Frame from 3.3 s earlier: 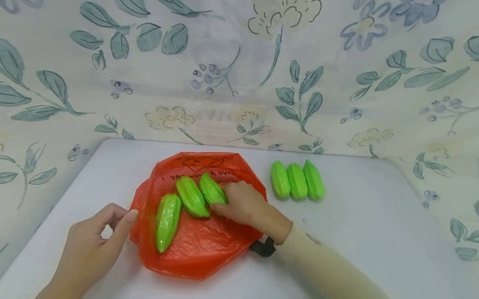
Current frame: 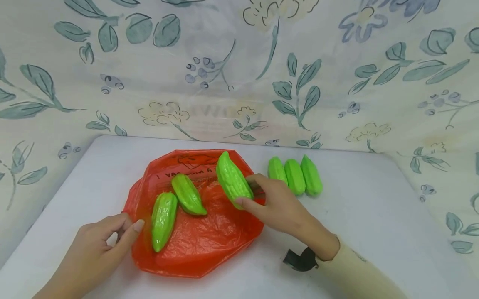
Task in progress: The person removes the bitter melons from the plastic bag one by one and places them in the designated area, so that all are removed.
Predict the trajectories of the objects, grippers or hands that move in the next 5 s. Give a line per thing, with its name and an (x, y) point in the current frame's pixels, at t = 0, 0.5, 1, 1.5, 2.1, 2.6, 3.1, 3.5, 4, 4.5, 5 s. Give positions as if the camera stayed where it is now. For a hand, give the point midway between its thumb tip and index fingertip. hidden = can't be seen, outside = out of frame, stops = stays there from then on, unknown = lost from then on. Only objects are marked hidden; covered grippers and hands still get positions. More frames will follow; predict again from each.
green bitter melon: (234, 180) (270, 186) (283, 199) (281, 214) (282, 219) stops
right hand: (227, 192) (262, 196) (274, 207) (271, 220) (273, 224) (276, 219) stops

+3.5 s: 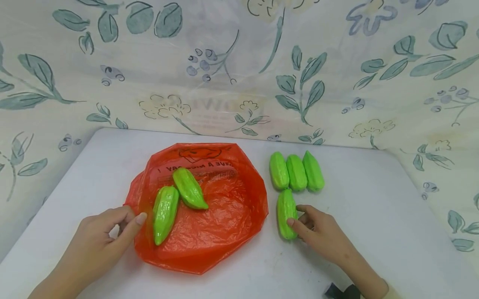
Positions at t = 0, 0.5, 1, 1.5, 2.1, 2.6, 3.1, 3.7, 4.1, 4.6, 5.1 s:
green bitter melon: (287, 214) (288, 214) (288, 215) (286, 216) (286, 215) (284, 197) stops
right hand: (277, 214) (277, 212) (278, 213) (276, 214) (277, 211) (269, 195) (208, 194) (182, 205) (184, 202) (190, 198) (196, 200)

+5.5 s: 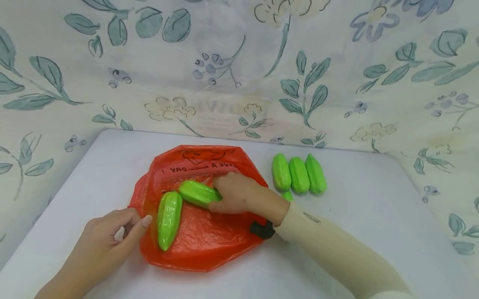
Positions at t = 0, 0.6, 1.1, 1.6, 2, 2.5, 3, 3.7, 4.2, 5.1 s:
green bitter melon: (199, 194) (204, 197) (215, 197) (249, 188) (290, 191) (318, 208) (315, 214) (312, 213) (300, 197) (300, 197)
left hand: (137, 226) (136, 226) (137, 227) (128, 227) (125, 225) (122, 222) (126, 222) (128, 223) (130, 223) (126, 225)
right hand: (202, 202) (208, 206) (217, 203) (247, 196) (282, 200) (306, 217) (304, 223) (299, 221) (303, 208) (195, 215)

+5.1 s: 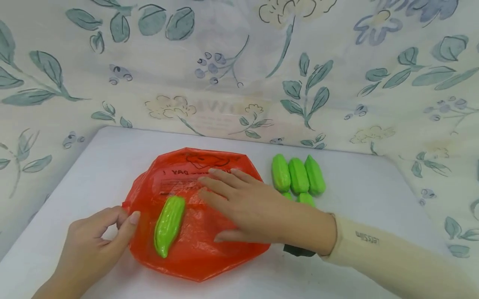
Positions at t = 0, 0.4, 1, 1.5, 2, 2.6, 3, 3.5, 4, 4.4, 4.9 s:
green bitter melon: (169, 225) (169, 225) (167, 227) (165, 224) (168, 225) (173, 221) (178, 225) (198, 210) (235, 194) (267, 189) (322, 190)
right hand: (195, 215) (175, 217) (165, 211) (170, 216) (175, 219) (182, 222) (190, 226) (206, 213) (236, 207) (264, 209) (308, 210)

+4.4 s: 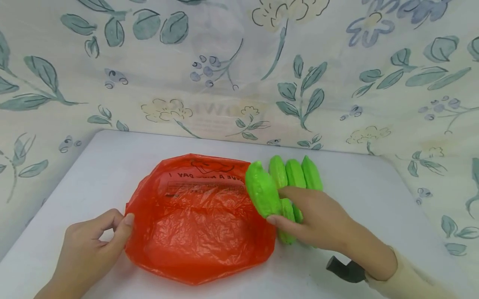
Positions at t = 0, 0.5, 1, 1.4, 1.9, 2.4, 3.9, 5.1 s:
green bitter melon: (263, 190) (317, 190) (339, 207) (335, 215) (329, 217) (326, 216) stops
red plastic bag: (201, 218) (201, 218) (200, 218) (200, 217) (201, 217) (201, 216) (198, 215) (194, 210)
left hand: (120, 225) (122, 223) (123, 222) (122, 221) (123, 223) (124, 219) (118, 220) (110, 216)
right hand: (260, 210) (304, 211) (325, 226) (324, 235) (322, 238) (317, 231) (319, 219) (343, 208)

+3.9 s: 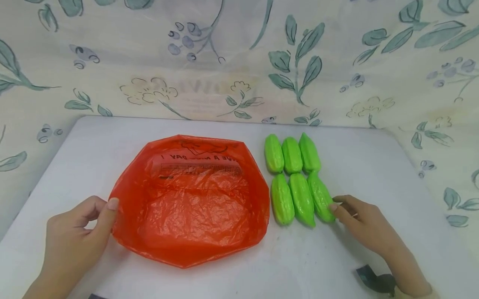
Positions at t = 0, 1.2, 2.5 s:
left hand: (106, 208) (99, 204) (83, 193)
right hand: (317, 201) (342, 190) (343, 190)

